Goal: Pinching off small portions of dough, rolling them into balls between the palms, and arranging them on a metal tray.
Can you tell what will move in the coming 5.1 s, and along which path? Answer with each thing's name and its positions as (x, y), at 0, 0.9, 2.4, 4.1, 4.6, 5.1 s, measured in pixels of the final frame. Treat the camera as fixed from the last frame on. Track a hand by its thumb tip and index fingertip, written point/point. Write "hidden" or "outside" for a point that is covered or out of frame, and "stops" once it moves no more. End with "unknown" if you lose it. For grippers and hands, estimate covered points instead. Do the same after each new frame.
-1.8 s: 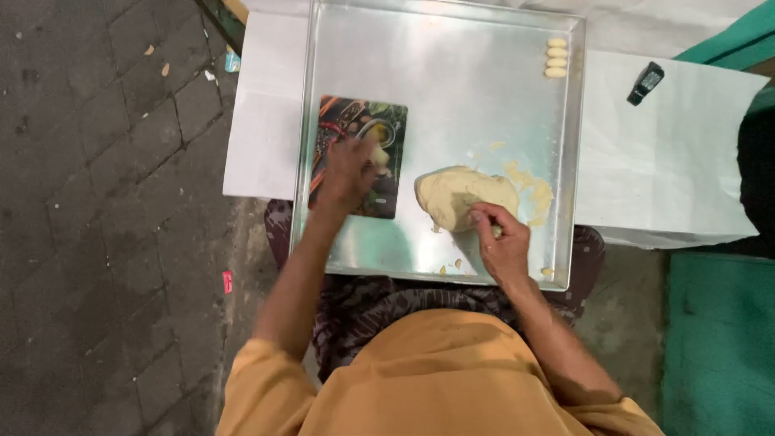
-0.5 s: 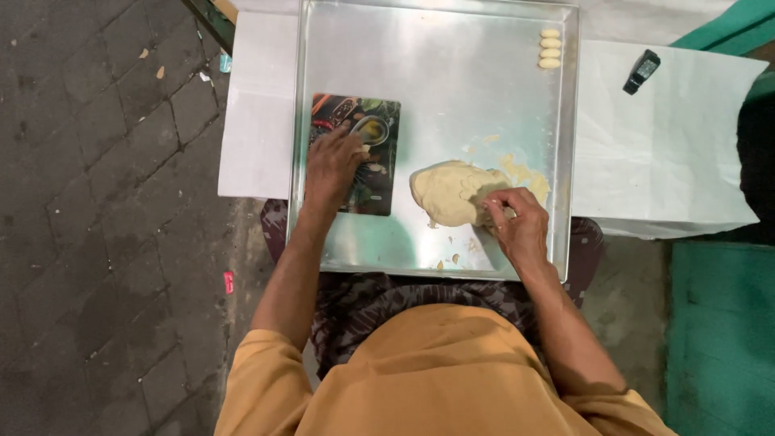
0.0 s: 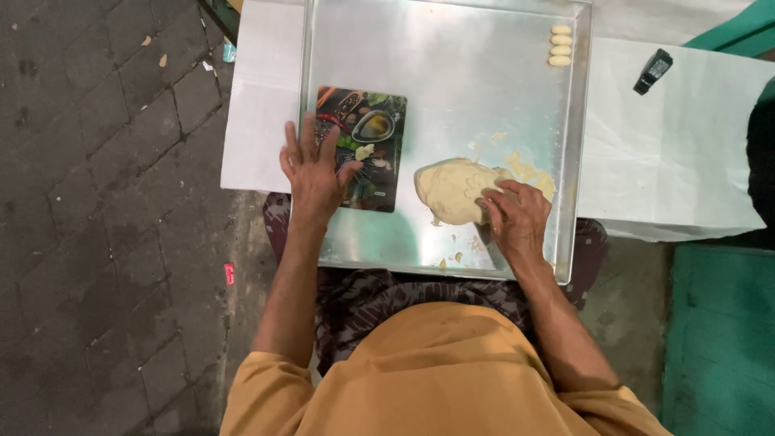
left hand: (365, 162)/(338, 132) (314, 162)/(312, 159) (360, 152)/(350, 137) (458, 238)/(469, 169) (420, 244)/(449, 215) (410, 238)/(438, 165)
right hand: (481, 201)/(487, 197) (477, 201)/(484, 191) (515, 200)/(512, 194) (462, 278)/(499, 169) (424, 281)/(442, 184) (461, 290)/(465, 143)

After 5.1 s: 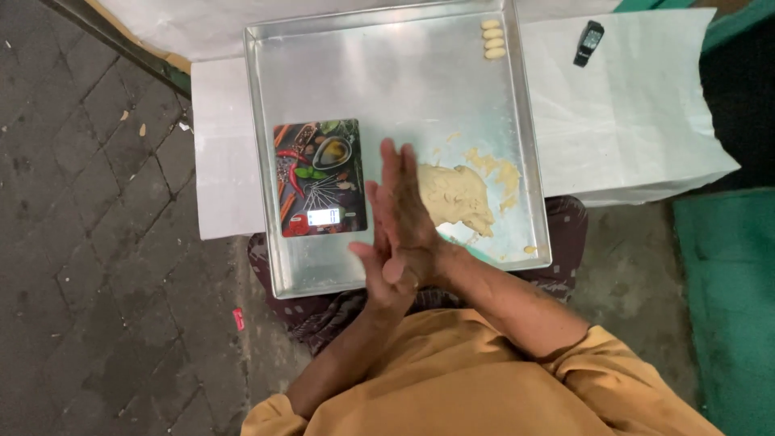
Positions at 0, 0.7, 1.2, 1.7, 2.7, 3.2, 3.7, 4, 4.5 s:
left hand: (353, 257)/(367, 183) (375, 251)/(393, 178) (387, 300)/(379, 205) (369, 336)/(344, 245) (373, 301)/(363, 205) (347, 286)/(355, 191) (339, 231)/(368, 150) (356, 262)/(374, 172) (336, 276)/(351, 193)
right hand: (398, 299)/(376, 159) (417, 271)/(423, 171) (376, 263)/(403, 150) (366, 234)/(407, 150) (402, 284)/(396, 155) (417, 290)/(410, 165) (416, 308)/(405, 191) (392, 311)/(383, 205) (380, 231)/(395, 171)

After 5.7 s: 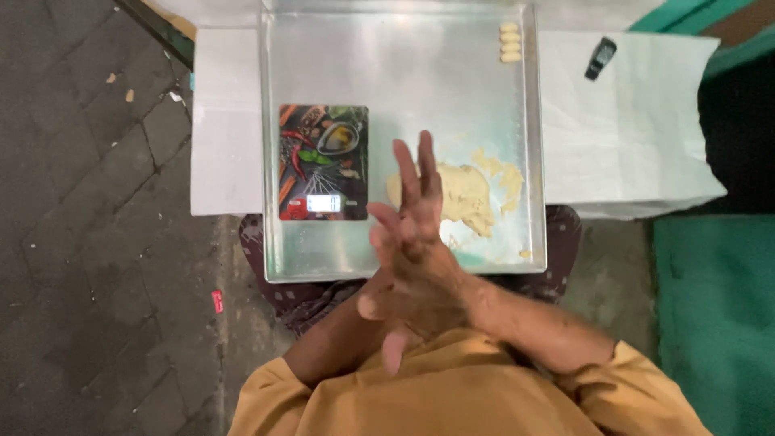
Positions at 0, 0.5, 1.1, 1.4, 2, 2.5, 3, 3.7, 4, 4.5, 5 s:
small piece of dough: hidden hidden hidden hidden hidden hidden hidden hidden hidden (408, 196) (476, 130)
left hand: (393, 230)/(372, 169) (366, 337)/(350, 238) (341, 201)/(387, 131) (324, 239)/(353, 164) (346, 209)/(364, 150) (357, 271)/(371, 188) (354, 252)/(360, 180) (337, 164)/(386, 114) (357, 172)/(417, 123) (348, 154)/(396, 120) (330, 166)/(369, 133)
right hand: (348, 287)/(360, 209) (378, 257)/(376, 157) (386, 291)/(388, 181) (372, 310)/(376, 204) (367, 264)/(376, 160) (381, 238)/(381, 157) (370, 241)/(373, 160) (353, 324)/(334, 203) (400, 188)/(382, 118) (445, 169)/(433, 96) (468, 142)/(468, 137)

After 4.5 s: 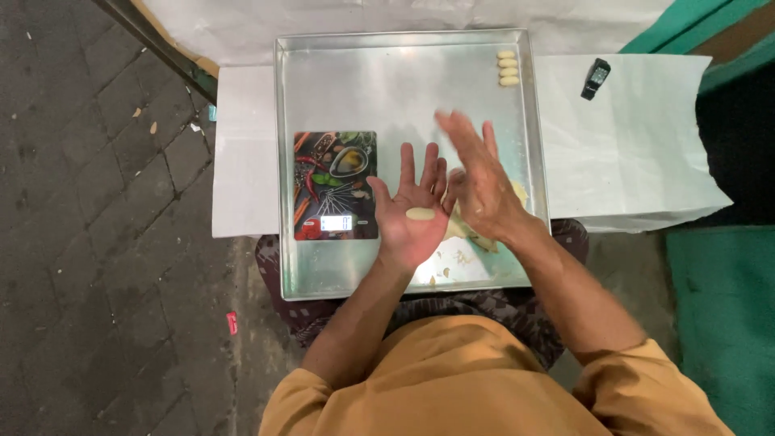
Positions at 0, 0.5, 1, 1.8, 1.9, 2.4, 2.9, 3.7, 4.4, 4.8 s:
large lump of pale dough: (466, 228) (466, 228) (466, 228) (466, 228) (466, 228) (459, 201) (459, 205) (470, 213) (471, 227) (477, 228)
small piece of dough: (420, 213) (485, 149) (511, 84) stops
left hand: (363, 177)/(406, 144) (347, 188)/(381, 157) (302, 231)/(324, 197) (348, 221)/(358, 195) (396, 222)/(391, 194) (439, 239)/(442, 188) (440, 231)/(442, 190) (448, 224)/(448, 200) (458, 266)/(438, 206) (464, 252)/(454, 215)
right hand: (454, 187)/(440, 122) (474, 162)/(475, 158) (515, 93)/(513, 87) (515, 104)/(517, 94) (511, 122)/(512, 111) (451, 232)/(448, 192) (457, 225)/(458, 195) (469, 216)/(467, 207) (462, 248)/(483, 202) (484, 236)/(480, 214)

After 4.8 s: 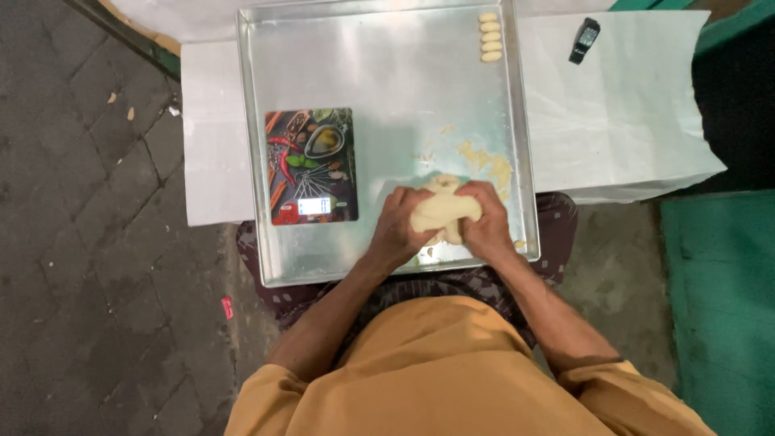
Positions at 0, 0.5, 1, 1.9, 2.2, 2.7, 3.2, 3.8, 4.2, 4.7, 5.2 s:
large lump of pale dough: (444, 210) (446, 205) (426, 214) (422, 206) (427, 206) (431, 189) (424, 198) (426, 207) (429, 208) (430, 191) (439, 180)
left hand: (443, 232)/(432, 195) (428, 233)/(411, 181) (421, 194)/(416, 192) (387, 167)/(401, 183) (401, 167)/(408, 193) (415, 182)/(409, 148) (386, 167)/(395, 178) (393, 143)/(409, 149) (397, 147)/(411, 156) (388, 154)/(407, 176) (414, 162)/(413, 137)
right hand: (464, 215)/(458, 192) (482, 203)/(466, 170) (440, 199)/(439, 177) (488, 161)/(466, 162) (451, 177)/(436, 180) (457, 164)/(456, 174) (468, 137)/(445, 145) (444, 170)/(437, 187) (455, 150)/(410, 162) (467, 162)/(427, 160) (478, 160)/(471, 172)

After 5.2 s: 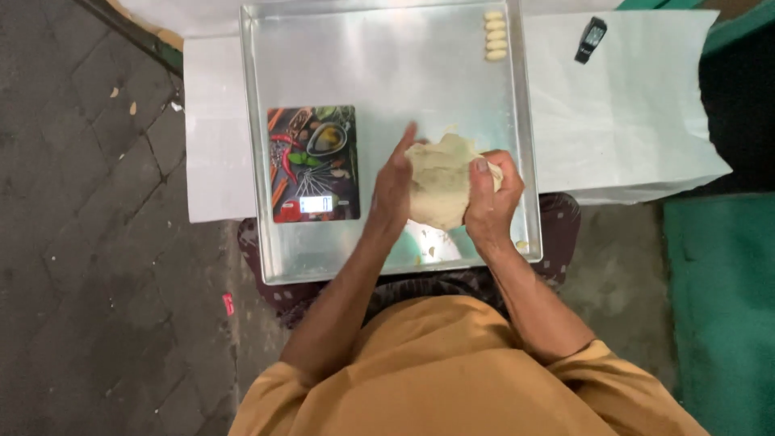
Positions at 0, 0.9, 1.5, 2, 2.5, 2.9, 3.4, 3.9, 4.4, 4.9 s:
large lump of pale dough: (444, 182) (444, 177) (439, 211) (421, 193) (432, 194) (446, 206) (439, 189) (433, 214) (454, 217) (424, 180)
left hand: (419, 164)/(417, 137) (400, 174)/(387, 146) (410, 175)/(420, 159) (408, 151)/(408, 155) (406, 159)/(386, 148) (429, 176)/(432, 171) (400, 175)/(399, 154) (401, 170)/(421, 179) (443, 167)/(462, 164) (382, 161)/(402, 156)
right hand: (483, 162)/(476, 173) (473, 164)/(471, 156) (448, 150)/(435, 164) (505, 139)/(493, 121) (448, 168)/(446, 167) (465, 158)/(462, 181) (506, 151)/(466, 137) (483, 184)/(465, 149) (491, 159)/(457, 152) (480, 173)/(446, 166)

